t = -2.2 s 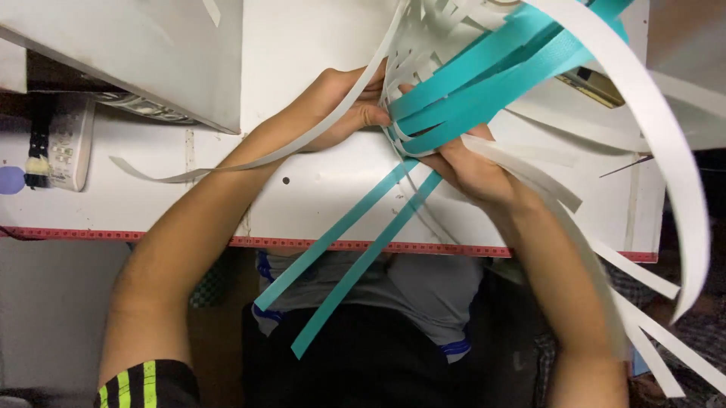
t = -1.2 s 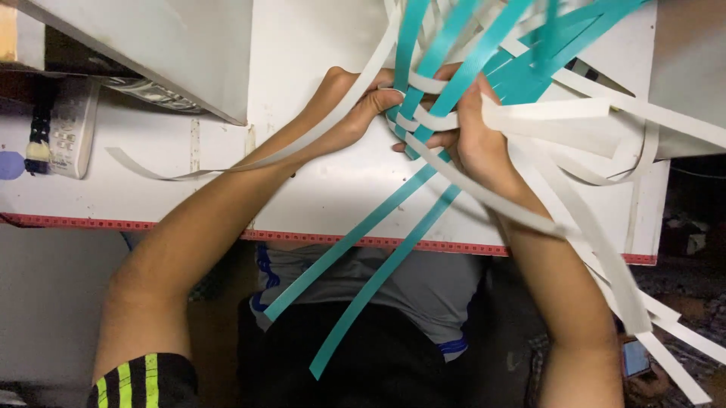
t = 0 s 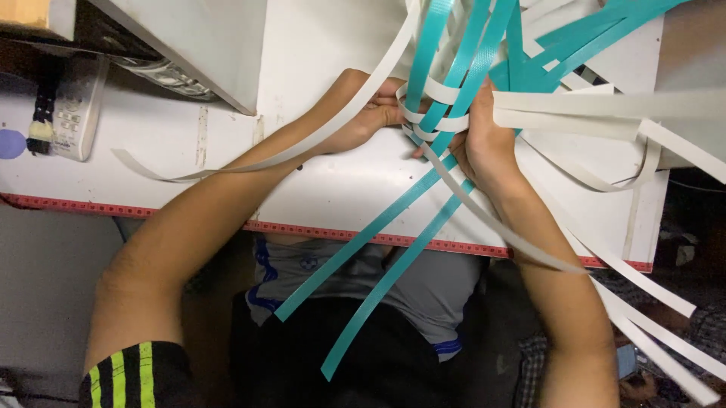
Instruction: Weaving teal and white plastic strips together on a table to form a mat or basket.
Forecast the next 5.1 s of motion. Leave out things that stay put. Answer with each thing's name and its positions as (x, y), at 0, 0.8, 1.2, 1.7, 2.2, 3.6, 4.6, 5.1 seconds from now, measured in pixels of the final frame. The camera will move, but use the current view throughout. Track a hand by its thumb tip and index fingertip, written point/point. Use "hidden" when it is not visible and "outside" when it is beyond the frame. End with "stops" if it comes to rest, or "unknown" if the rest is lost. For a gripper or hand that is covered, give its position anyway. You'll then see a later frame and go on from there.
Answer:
teal and white woven plastic strip basket: (459, 82) (467, 83) (465, 85) (455, 90) (454, 91) (439, 113) (439, 132) (437, 132)
left hand: (412, 116)/(413, 116) (418, 127)/(373, 112) (426, 136)/(402, 126) (414, 127)/(431, 128) (422, 117)/(435, 118) (414, 60)/(414, 42) (380, 194)/(390, 174) (378, 175)/(378, 164)
right hand: (483, 74)/(457, 79) (502, 67)/(466, 83) (506, 74)/(469, 91) (499, 108)/(449, 112) (504, 84)/(465, 78) (492, 90)/(465, 117) (510, 121)/(464, 143) (511, 116)/(459, 142)

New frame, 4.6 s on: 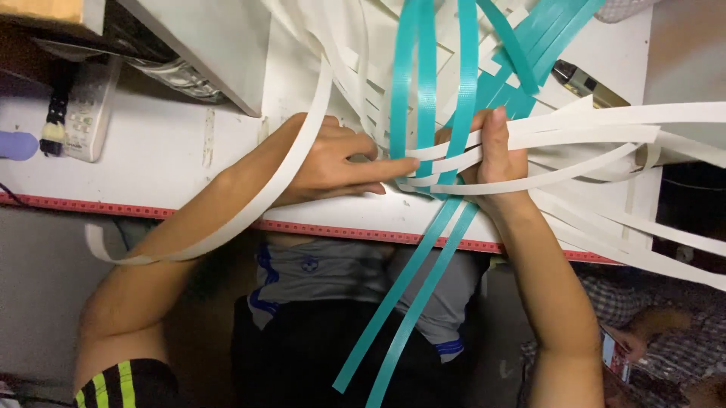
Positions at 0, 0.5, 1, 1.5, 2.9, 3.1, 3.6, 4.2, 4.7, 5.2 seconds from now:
teal and white woven plastic strip basket: (437, 125) (435, 126) (435, 126) (419, 122) (390, 133) (391, 133) (401, 151) (397, 160) stops
left hand: (381, 185)/(391, 166) (379, 168)/(378, 157) (383, 181)/(399, 185) (367, 73)/(349, 41) (328, 62)/(365, 47) (360, 74)/(397, 52) (362, 94)/(392, 91) (363, 106)/(359, 139) (355, 87)/(371, 111) (375, 103)/(399, 110)
right hand: (505, 114)/(461, 136) (506, 108)/(457, 135) (512, 106)/(459, 134) (462, 115)/(425, 131) (432, 113)/(403, 120) (440, 104)/(410, 117) (428, 210)/(436, 167) (428, 202)/(446, 144) (431, 173)/(432, 162) (418, 191)/(438, 145)

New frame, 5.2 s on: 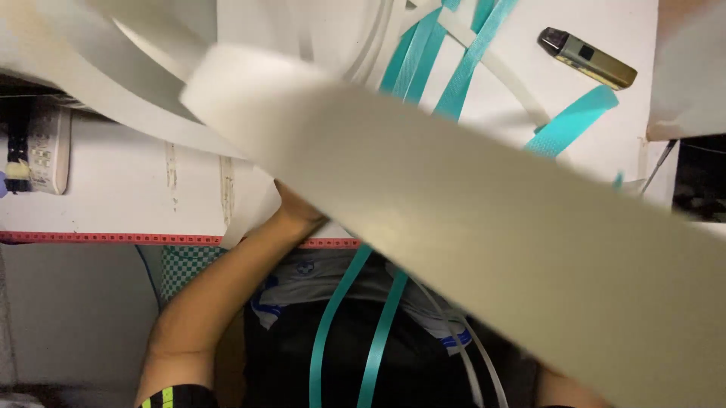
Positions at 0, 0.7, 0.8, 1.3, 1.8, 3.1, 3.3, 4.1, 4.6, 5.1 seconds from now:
teal and white woven plastic strip basket: (363, 164) (384, 162) (385, 161) (386, 160) (378, 160) (384, 166) (384, 165) (381, 165) stops
left hand: (318, 116)/(351, 118) (364, 133)/(328, 67) (364, 133)/(320, 47) (359, 151)/(346, 62) (364, 153)/(366, 108) (380, 131)/(398, 82) (382, 130)/(394, 77) (378, 127)/(391, 110) (381, 119)/(392, 93) (374, 119)/(385, 83)
right hand: (399, 193)/(415, 143) (398, 186)/(420, 142) (407, 178)/(411, 142) (410, 181)/(416, 146) (400, 187)/(415, 143) (379, 205)/(395, 139) (370, 201)/(408, 132) (371, 189)/(376, 135) (368, 185)/(374, 141) (369, 176)/(377, 122)

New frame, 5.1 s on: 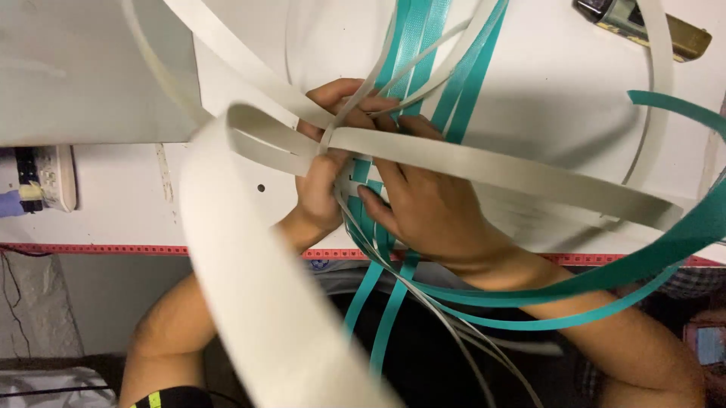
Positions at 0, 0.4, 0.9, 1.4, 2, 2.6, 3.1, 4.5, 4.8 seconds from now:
teal and white woven plastic strip basket: (363, 177) (362, 168) (359, 151) (362, 166) (374, 170) (392, 166) (392, 162) (387, 173) (385, 174)
left hand: (345, 138)/(361, 89) (341, 131)/(359, 93) (323, 116)/(348, 96) (323, 133)/(353, 121) (352, 149)/(356, 140) (341, 135)/(340, 121) (369, 132)/(368, 120) (345, 109)/(363, 92) (346, 104)/(365, 94)
right hand: (361, 187)/(363, 129) (361, 182)/(369, 124) (387, 122)/(359, 111) (370, 182)/(379, 135) (425, 157)/(399, 141) (408, 197)/(381, 186) (392, 188)/(383, 179) (423, 152)/(413, 122) (417, 142)/(406, 125)

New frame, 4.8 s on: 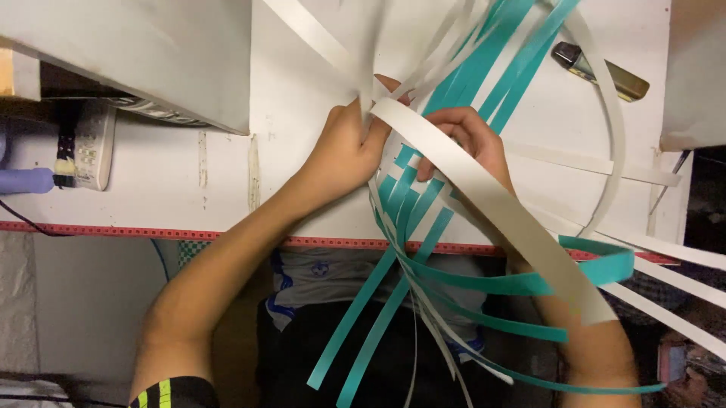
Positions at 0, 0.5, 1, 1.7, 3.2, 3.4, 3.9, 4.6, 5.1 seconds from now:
teal and white woven plastic strip basket: (406, 164) (402, 168) (407, 169) (412, 169) (406, 165) (405, 173) (402, 177) (406, 183) (407, 184)
left hand: (384, 101)/(396, 98) (394, 113)/(386, 88) (392, 124)/(395, 88) (383, 124)/(387, 107) (371, 134)/(376, 152) (384, 144)/(403, 146) (383, 145)/(400, 143) (404, 148)/(404, 124) (373, 165)/(376, 143)
right hand: (434, 139)/(425, 127) (432, 133)/(422, 133) (451, 128)/(474, 122) (496, 166)/(522, 140) (455, 226)/(436, 191) (451, 196)/(440, 175) (411, 146)/(399, 88) (398, 119)/(398, 111) (404, 102)/(392, 105)

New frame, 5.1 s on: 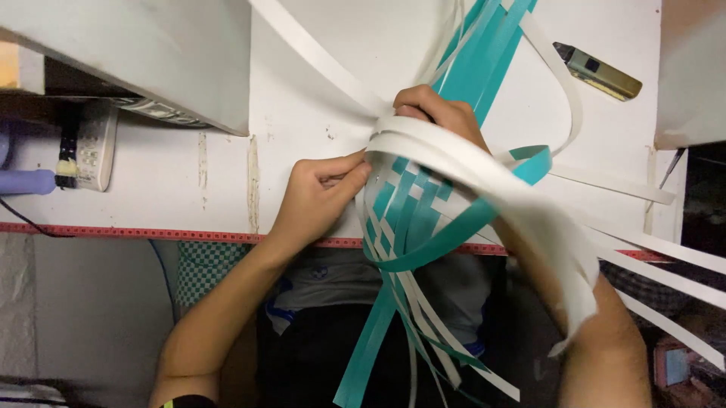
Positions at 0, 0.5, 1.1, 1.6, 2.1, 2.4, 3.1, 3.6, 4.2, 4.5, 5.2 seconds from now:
teal and white woven plastic strip basket: (406, 184) (403, 177) (406, 176) (409, 174) (413, 176) (414, 177) (425, 186) (407, 189) stops
left hand: (372, 165)/(375, 144) (374, 166)/(375, 141) (370, 160)/(344, 190) (375, 156)/(367, 184) (382, 156)/(360, 185) (372, 154)/(394, 162) (396, 163)/(420, 159) (384, 210)/(387, 202) (401, 278)/(407, 245) (398, 294)/(417, 277) (417, 335)/(424, 350)
right hand: (402, 103)/(390, 106) (397, 110)/(383, 71) (390, 114)/(394, 101) (386, 114)/(392, 97) (385, 113)/(385, 93) (390, 111)/(394, 93) (404, 106)/(391, 87) (387, 120)/(382, 97) (385, 124)/(376, 93) (386, 121)/(386, 109) (387, 123)/(383, 103)

